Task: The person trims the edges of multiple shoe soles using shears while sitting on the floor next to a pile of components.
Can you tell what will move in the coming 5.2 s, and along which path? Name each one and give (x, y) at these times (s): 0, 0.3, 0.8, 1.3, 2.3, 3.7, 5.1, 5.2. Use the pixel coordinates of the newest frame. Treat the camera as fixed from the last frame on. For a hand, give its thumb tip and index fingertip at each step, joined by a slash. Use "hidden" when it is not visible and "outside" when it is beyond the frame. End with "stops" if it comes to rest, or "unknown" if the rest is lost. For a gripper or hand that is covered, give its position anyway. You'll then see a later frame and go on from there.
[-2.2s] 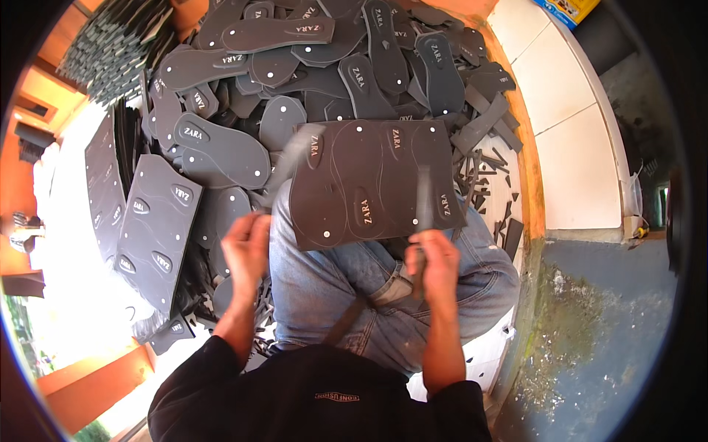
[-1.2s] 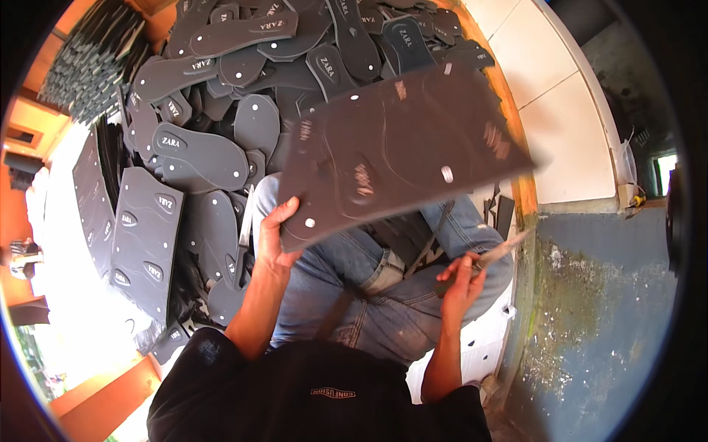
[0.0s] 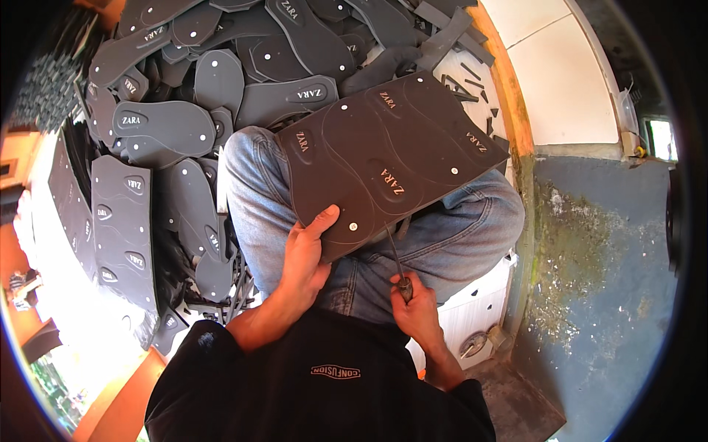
dark-handled cutting knife: (398, 265) (398, 263) (395, 257) (387, 249) hidden (318, 116) (381, 244) (382, 247)
black rubber sheet of ZARA soles: (387, 160) (386, 159) (380, 160) (379, 159) (373, 159) (381, 158) (409, 133) (409, 133)
left hand: (335, 208)/(335, 199) (336, 209)/(337, 200) (339, 213)/(341, 205) (338, 216)/(341, 209) (335, 218)/(340, 210) (347, 223)/(353, 220) (315, 188)/(322, 195) (317, 192)/(324, 198)
right hand: (396, 289)/(397, 281) (397, 286)/(397, 279) (393, 278)/(393, 275) (388, 261)/(386, 262) (368, 227)/(369, 209) (313, 163)/(320, 149) (377, 250)/(393, 261) (379, 255)/(393, 264)

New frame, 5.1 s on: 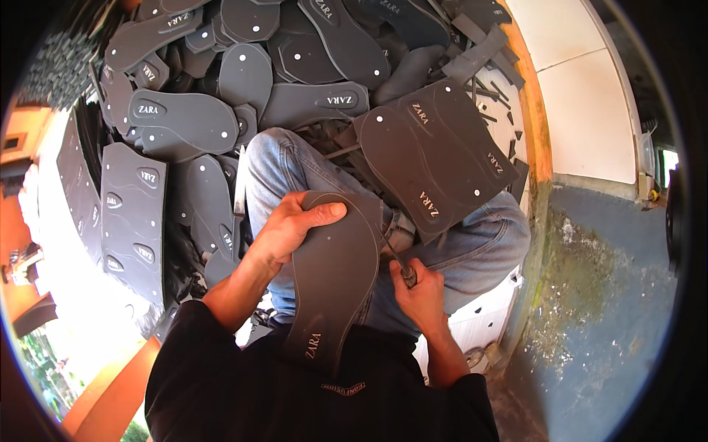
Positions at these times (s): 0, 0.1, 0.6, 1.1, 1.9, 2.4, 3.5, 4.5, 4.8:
dark-handled cutting knife: (398, 261) (399, 263) (394, 218) (437, 173) (455, 209) (440, 252) (402, 257) (504, 165) (482, 181)
black ZARA sole: (334, 276) (333, 277) (342, 283) (353, 284) (366, 163) (372, 192) (337, 280) (360, 185) (364, 152)
left hand: (343, 206)/(348, 211) (345, 211)/(350, 215) (359, 221)/(360, 217) (383, 222)/(384, 221) (388, 183)/(388, 178) (395, 224)/(397, 213) (356, 197)/(356, 209) (369, 178)/(376, 190) (414, 176)/(418, 187)
right hand: (394, 266)/(407, 278) (395, 271)/(407, 281) (377, 227)/(383, 223) (409, 202)/(412, 217) (441, 222)/(446, 240) (437, 263)/(442, 272) (396, 265)/(408, 280) (459, 171)/(453, 187) (437, 194)/(432, 209)

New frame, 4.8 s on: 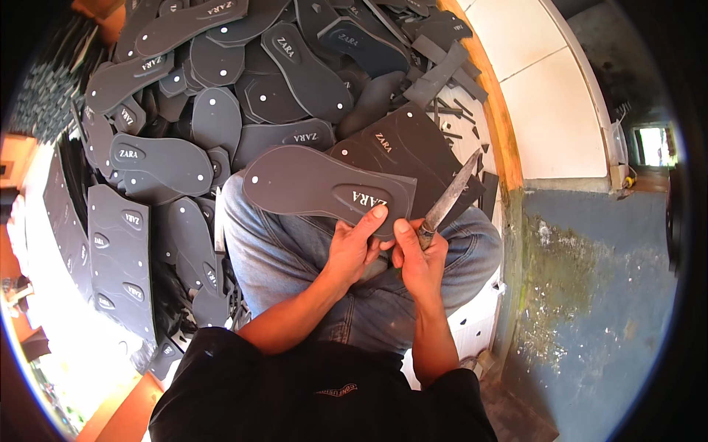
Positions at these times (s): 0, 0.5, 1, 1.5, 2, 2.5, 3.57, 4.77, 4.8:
dark-handled cutting knife: (445, 203) (420, 251) (411, 241) (441, 207) (411, 280) (400, 296) (387, 279) (457, 254) (458, 255)
black rubber sheet of ZARA soles: (412, 157) (412, 157) (412, 157) (412, 157) (412, 157) (412, 157) (412, 157) (412, 157) (419, 191)
black ZARA sole: (330, 188) (344, 189) (334, 195) (341, 220) (337, 230) (334, 236) (324, 240) outside outside
left hand: (379, 207)/(384, 215) (393, 187)/(398, 205) (385, 199)/(387, 209) (374, 251)/(378, 257) (351, 240)/(358, 237) (353, 250)/(360, 248) (345, 261)/(348, 258) (385, 230)/(384, 231) (395, 234)/(394, 234)
right hand: (402, 221)/(399, 236) (412, 261)/(420, 280) (402, 251)/(407, 263) (410, 230)/(405, 241) (404, 293)/(416, 308) (395, 308)/(402, 318) (376, 287)/(381, 283) (431, 261)/(427, 276) (431, 261)/(427, 276)

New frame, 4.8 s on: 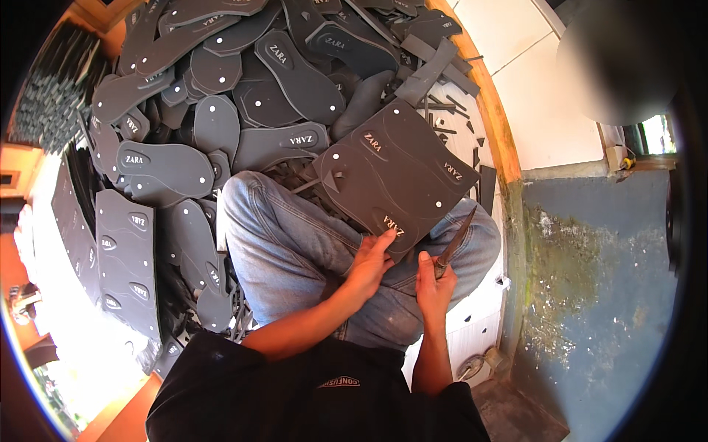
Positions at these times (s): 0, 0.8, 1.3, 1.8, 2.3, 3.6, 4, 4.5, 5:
dark-handled cutting knife: (452, 246) (410, 286) (398, 304) (391, 297) (392, 296) hidden hidden hidden hidden
black rubber sheet of ZARA soles: (397, 177) (352, 200) (363, 215) (356, 212) (351, 210) (346, 206) stops
left hand: (389, 228)/(389, 230) (326, 232)/(333, 234) (329, 240)/(341, 245) (329, 242)/(338, 248) (329, 242)/(336, 251) (338, 240)/(344, 252) (338, 240)/(345, 255) (334, 237)/(343, 255) (331, 239)/(342, 256)
right hand: (426, 254)/(423, 269) (393, 307)/(405, 320) (393, 323)/(403, 331) (389, 314)/(396, 323) (388, 301)/(394, 307) (343, 268)/(348, 253) (338, 258)/(342, 246) (331, 229)/(335, 224) (329, 211)/(335, 213)

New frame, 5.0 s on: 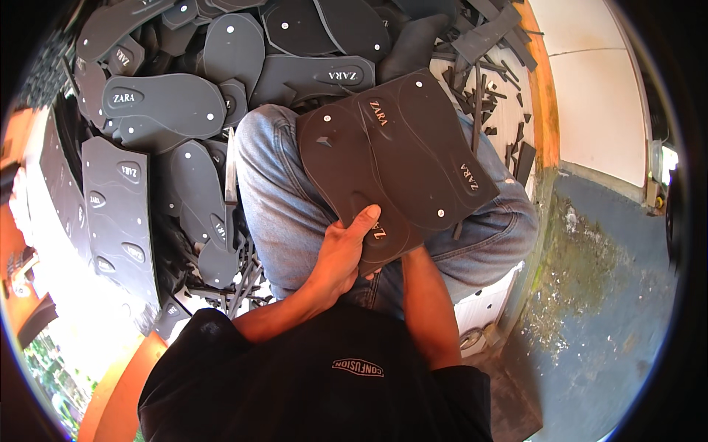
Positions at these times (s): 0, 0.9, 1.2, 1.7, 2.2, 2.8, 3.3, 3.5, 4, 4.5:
dark-handled cutting knife: hidden (373, 139) (418, 198) (407, 213) (519, 146) (450, 223) (434, 198) (450, 185) (405, 227) (415, 213)
black rubber sheet of ZARA soles: (396, 166) (437, 137) stops
black ZARA sole: hidden (305, 227) (335, 275) (353, 282) (357, 142) (388, 158) (374, 188) (365, 189) (350, 270) (361, 288)
left hand: (375, 203)/(381, 222) (291, 242)/(302, 237) (337, 180)/(337, 190) (374, 200)/(366, 204) (362, 154)/(372, 165) (426, 184)/(427, 187) (403, 231)/(403, 225) (400, 237)/(400, 226) (356, 181)/(359, 191) (389, 207)/(391, 213)
right hand: (368, 164)/(371, 166) (326, 176)/(324, 180) (388, 223)/(394, 240) (396, 217)/(410, 225) (476, 141)/(467, 155) (444, 231)/(450, 249) (423, 195)/(423, 202) (426, 206)/(416, 218) (403, 243)/(415, 256) (405, 212)/(408, 220)

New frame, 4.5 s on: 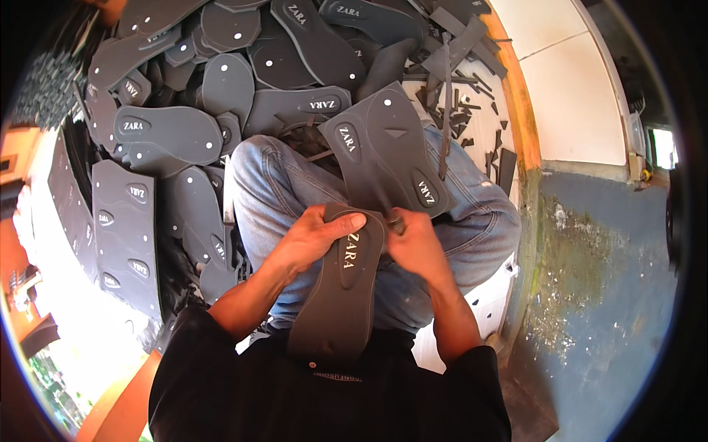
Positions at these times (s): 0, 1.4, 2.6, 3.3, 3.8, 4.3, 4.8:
dark-handled cutting knife: (393, 221) (406, 216) (388, 189) (401, 171) (415, 161) (402, 158) (374, 159)
knife with broad shiny blade: (228, 199) (228, 199) (242, 181) (302, 136) (316, 130) (350, 140) (377, 153)
black ZARA sole: (341, 287) (347, 198) outside stops
left hand: (363, 213)/(369, 222) (378, 231)/(383, 234) (238, 231)/(246, 230) (283, 172)/(275, 168) (296, 167)/(290, 168) (316, 180)/(314, 183) (326, 193)/(326, 195)
right hand: (383, 220)/(388, 228) (395, 225)/(399, 224) (388, 211)/(382, 211) (407, 180)/(396, 193) (419, 175)/(409, 185) (409, 181)/(400, 194) (384, 180)/(384, 183)

